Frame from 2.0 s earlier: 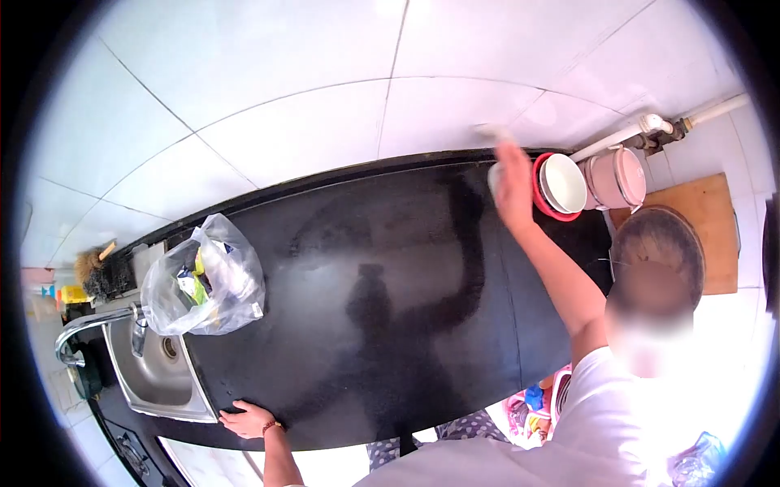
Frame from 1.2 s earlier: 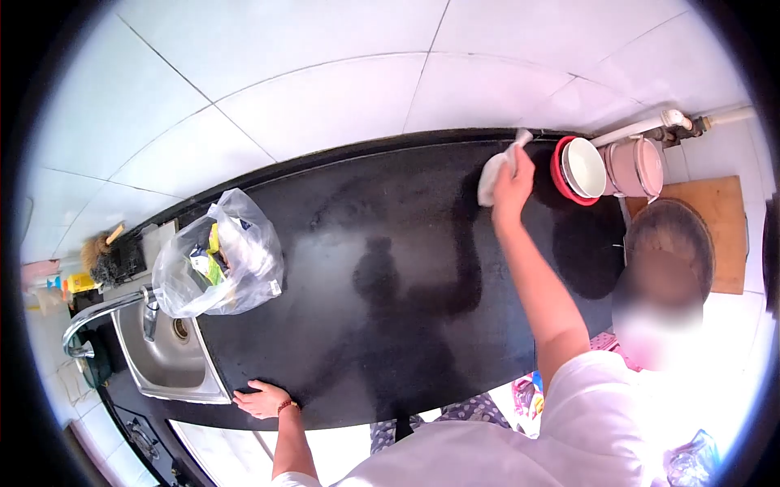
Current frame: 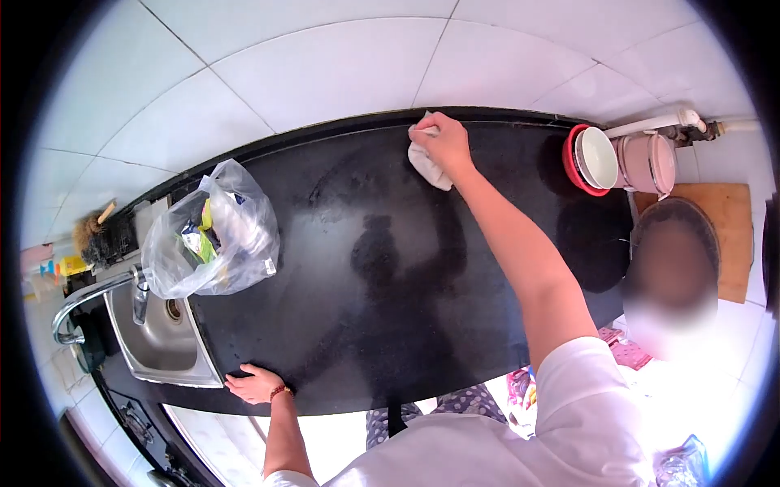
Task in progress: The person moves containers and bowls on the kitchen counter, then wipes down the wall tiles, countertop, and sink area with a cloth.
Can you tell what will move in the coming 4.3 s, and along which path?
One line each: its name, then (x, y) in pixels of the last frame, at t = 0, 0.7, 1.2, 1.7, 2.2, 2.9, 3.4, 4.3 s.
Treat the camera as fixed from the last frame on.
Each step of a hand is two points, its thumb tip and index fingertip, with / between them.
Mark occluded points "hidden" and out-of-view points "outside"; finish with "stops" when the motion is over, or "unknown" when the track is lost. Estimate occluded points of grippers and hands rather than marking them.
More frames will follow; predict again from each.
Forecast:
white cleaning cloth: (425, 155) (383, 114) (288, 139) (246, 148) (233, 147) (375, 152) (250, 181) (514, 137)
right hand: (422, 126)/(429, 126) (379, 103)/(411, 98) (299, 128)/(320, 117) (242, 156)/(246, 143) (259, 165)/(249, 156) (380, 165)/(385, 142) (270, 195)/(247, 184) (493, 146)/(508, 132)

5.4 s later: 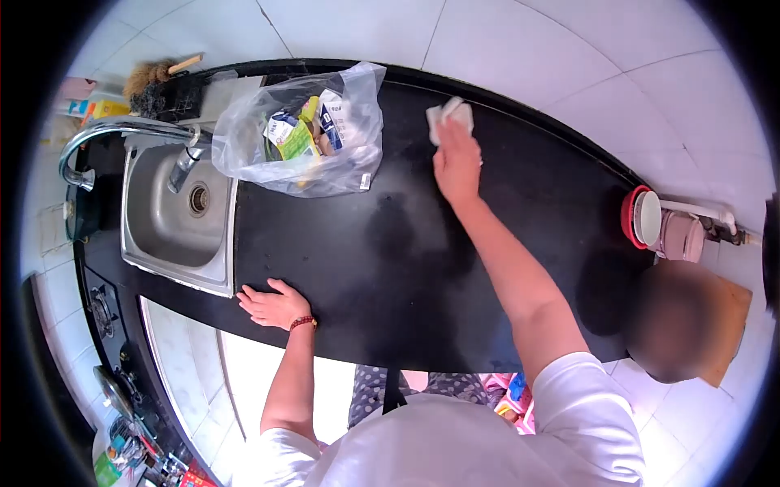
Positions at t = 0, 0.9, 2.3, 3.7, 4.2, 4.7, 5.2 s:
white cleaning cloth: (448, 119) (394, 252) (221, 307) (302, 116) (250, 136) (216, 118) (227, 81)
clear plastic bag of rubbish: (305, 134) (305, 134) (305, 134) (359, 132) (370, 118) stops
left hand: (268, 279)/(243, 286) (261, 339)/(242, 327) (205, 371)/(207, 368) (193, 349)/(197, 348) (198, 348)/(201, 345) (203, 347)/(206, 345) (202, 341)/(205, 339)
right hand: (440, 153)/(438, 129) (379, 283)/(382, 257) (224, 331)/(211, 309) (291, 129)/(303, 110) (259, 152)/(247, 133) (223, 121)/(217, 113) (244, 118)/(237, 103)

